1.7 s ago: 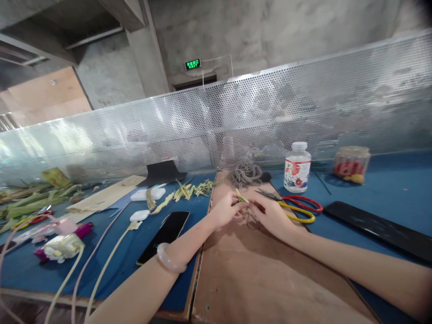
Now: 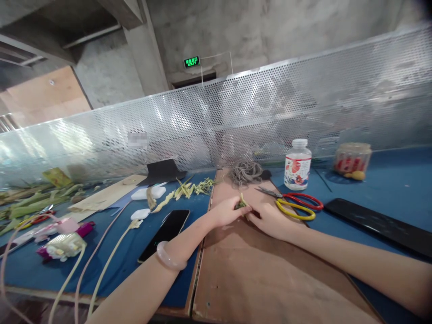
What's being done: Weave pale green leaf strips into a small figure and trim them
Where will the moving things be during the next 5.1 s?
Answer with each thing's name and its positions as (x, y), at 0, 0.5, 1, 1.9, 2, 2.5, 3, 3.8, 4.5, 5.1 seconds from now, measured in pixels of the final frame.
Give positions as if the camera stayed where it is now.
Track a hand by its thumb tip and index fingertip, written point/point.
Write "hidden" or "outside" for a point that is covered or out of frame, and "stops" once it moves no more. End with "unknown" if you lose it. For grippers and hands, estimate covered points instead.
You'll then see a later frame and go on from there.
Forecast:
small woven green leaf figure: (242, 202) (242, 203) (243, 204) (243, 204) (244, 204) (244, 205) (243, 205) (233, 190) (244, 200) (244, 200)
left hand: (253, 208)/(251, 206) (253, 209)/(252, 206) (252, 210)/(251, 206) (253, 211)/(251, 205) (253, 211)/(251, 205) (253, 212)/(251, 206) (254, 213)/(250, 207) (244, 194)/(243, 196) (252, 206)/(251, 208) (253, 207)/(245, 200)
right hand: (249, 212)/(247, 217) (249, 213)/(246, 216) (249, 214)/(244, 215) (250, 216)/(244, 217) (250, 216)/(244, 217) (250, 216)/(247, 219) (249, 217)/(245, 215) (253, 200)/(250, 206) (249, 200)/(247, 203) (249, 199)/(249, 204)

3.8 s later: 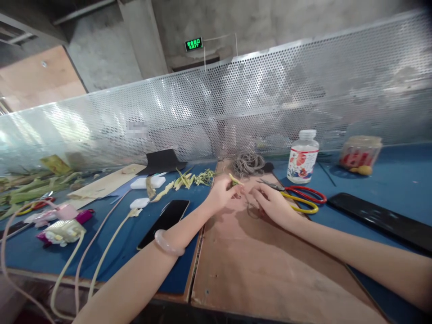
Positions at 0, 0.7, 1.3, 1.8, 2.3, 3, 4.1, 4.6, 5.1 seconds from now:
small woven green leaf figure: (234, 181) (244, 191) (245, 191) (244, 194) (244, 196) (244, 198) stops
left hand: (245, 186)/(244, 187) (253, 198)/(252, 200) (254, 199)/(246, 191) (255, 201)/(246, 196) (254, 204)/(245, 199) (256, 207)/(245, 201) stops
right hand: (254, 191)/(251, 197) (251, 192)/(247, 195) (251, 190)/(250, 196) (249, 192)/(249, 200) (247, 194)/(249, 202) (247, 196)/(250, 206) stops

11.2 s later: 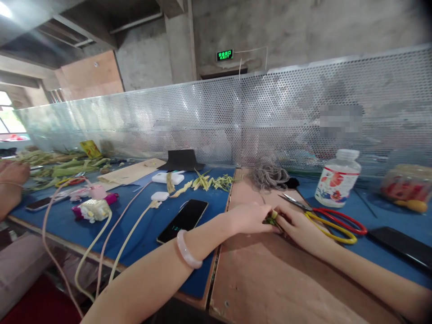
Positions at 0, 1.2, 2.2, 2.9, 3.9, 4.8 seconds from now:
small woven green leaf figure: (272, 218) (273, 219) (274, 221) (274, 221) (276, 231) (273, 209)
left hand: (283, 233)/(270, 219) (284, 234)/(273, 217) (282, 234)/(273, 218) (281, 235)/(274, 218) (278, 236)/(272, 220) (281, 217)/(278, 212)
right hand: (275, 216)/(274, 224) (276, 218)/(274, 223) (276, 219)/(274, 225) (277, 220)/(273, 224) (274, 225)/(274, 228) (278, 205)/(275, 213)

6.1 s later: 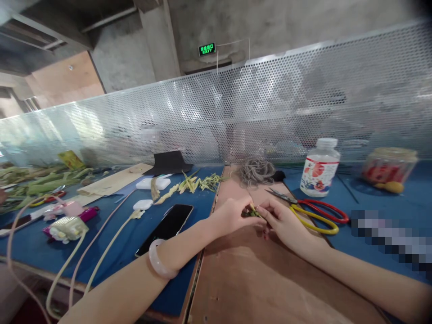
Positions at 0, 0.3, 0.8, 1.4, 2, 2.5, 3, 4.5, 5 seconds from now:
small woven green leaf figure: (252, 211) (253, 207) (251, 206) (254, 206) (255, 213) (255, 216) (256, 216) (260, 218) (258, 215)
thin grey cord loop: (260, 233) (254, 226) (257, 223) (259, 224) hidden hidden hidden hidden hidden
left hand: (265, 222)/(251, 215) (263, 217)/(253, 211) (265, 215)/(252, 211) (267, 215)/(263, 205) (255, 200)/(257, 206) (258, 204)/(255, 204) (256, 202)/(254, 204) (261, 209)/(259, 211) (267, 221)/(262, 213)
right hand: (258, 208)/(257, 216) (259, 207)/(256, 213) (261, 211)/(258, 213) (262, 210)/(259, 211) (262, 205)/(259, 212) (261, 207)/(257, 212) (260, 207)/(255, 207) (261, 207)/(255, 206) (260, 207)/(257, 209)

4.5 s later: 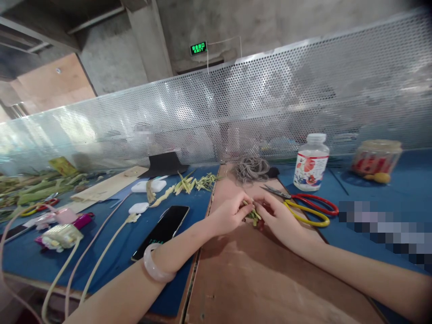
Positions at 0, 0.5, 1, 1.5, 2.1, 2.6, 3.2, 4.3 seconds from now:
small woven green leaf figure: (254, 216) (252, 212) (253, 204) (250, 201) (248, 205) (246, 205) (243, 198) (244, 194)
left hand: (254, 206)/(253, 209) (260, 218)/(255, 210) (261, 213)/(257, 201) (260, 211)/(253, 200) (258, 215)/(255, 200) (255, 212)/(253, 200) (253, 204)/(250, 191) (250, 202)/(247, 185)
right hand: (255, 205)/(249, 204) (254, 205)/(251, 207) (261, 202)/(260, 202) (259, 205)/(257, 205) (258, 206)/(255, 208) (259, 210)/(250, 205) (257, 208)/(246, 199) (262, 210)/(256, 208)

